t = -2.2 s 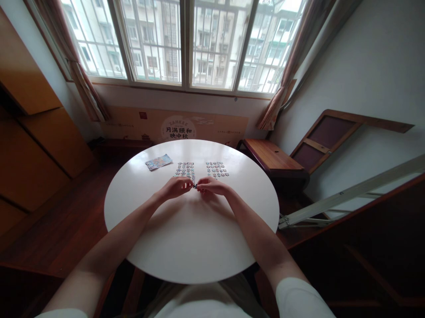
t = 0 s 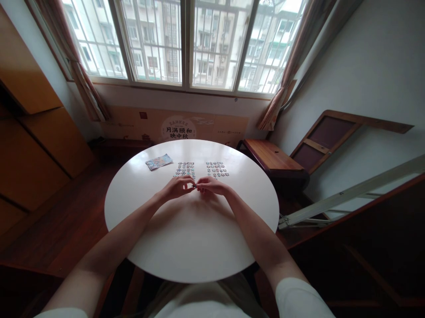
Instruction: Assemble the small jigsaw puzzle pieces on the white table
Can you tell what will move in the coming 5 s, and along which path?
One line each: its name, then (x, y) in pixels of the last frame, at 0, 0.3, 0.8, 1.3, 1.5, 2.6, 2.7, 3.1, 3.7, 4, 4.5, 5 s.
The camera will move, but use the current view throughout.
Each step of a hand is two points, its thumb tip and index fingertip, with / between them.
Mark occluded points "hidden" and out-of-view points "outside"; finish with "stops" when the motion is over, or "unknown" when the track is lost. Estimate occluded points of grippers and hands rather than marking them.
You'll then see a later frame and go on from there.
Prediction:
small dark puzzle piece: (195, 186) (195, 186) (195, 186) (195, 186) (195, 185) (198, 178) (205, 174) (220, 177) stops
left hand: (194, 188)/(195, 188) (189, 183)/(188, 182) (185, 182)/(186, 181) (179, 177)/(177, 176) (182, 184)/(183, 181) (193, 185)/(195, 182) (192, 184)/(194, 184) (190, 183)/(191, 186) (190, 183)/(191, 186) (190, 183)/(191, 185) (192, 189)/(186, 192) (192, 191)/(191, 193)
right hand: (196, 187)/(197, 188) (196, 187)/(196, 188) (196, 188)/(196, 188) (196, 188)/(196, 188) (196, 188)/(195, 188) (198, 180)/(199, 178) (206, 175)/(206, 174) (221, 178)/(221, 177) (221, 182)/(222, 180) (220, 181)/(222, 180) (212, 177)/(213, 179) (199, 191)/(200, 190)

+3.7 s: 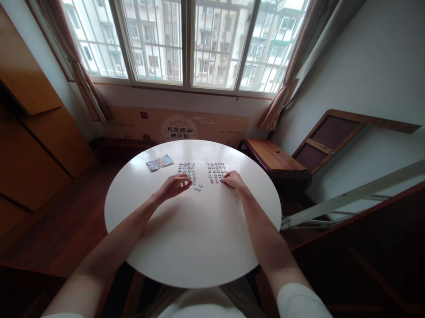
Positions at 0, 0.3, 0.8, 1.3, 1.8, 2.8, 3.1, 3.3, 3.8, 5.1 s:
left hand: (191, 184)/(192, 187) (191, 184)/(192, 187) (192, 190)/(186, 193) (193, 192)/(191, 194) stops
right hand: (222, 183)/(223, 181) (221, 182)/(223, 181) (213, 178)/(214, 180) (200, 192)/(201, 191) (200, 193)/(202, 193) (200, 193)/(201, 193) (200, 192)/(201, 192) (202, 186)/(202, 186) (199, 192)/(197, 189) (199, 191)/(199, 190)

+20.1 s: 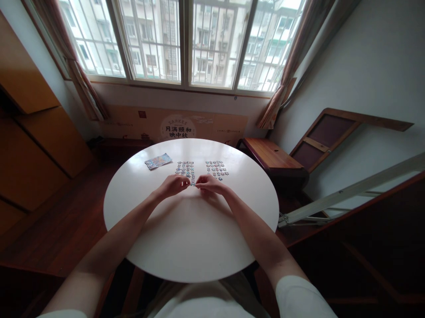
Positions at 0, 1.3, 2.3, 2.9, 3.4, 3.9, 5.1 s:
small bluish puzzle piece: (193, 185) (225, 179) stops
left hand: (188, 185)/(189, 187) (188, 184)/(189, 186) (188, 183)/(189, 185) (188, 181)/(189, 183) (175, 167)/(175, 169) (180, 173)/(180, 173) (190, 188)/(189, 188)
right hand: (195, 187)/(197, 186) (225, 181)/(228, 179) (221, 176)/(223, 176) (201, 186)/(200, 183) (200, 187)/(200, 185) (194, 186)/(194, 184) (191, 186)/(191, 184)

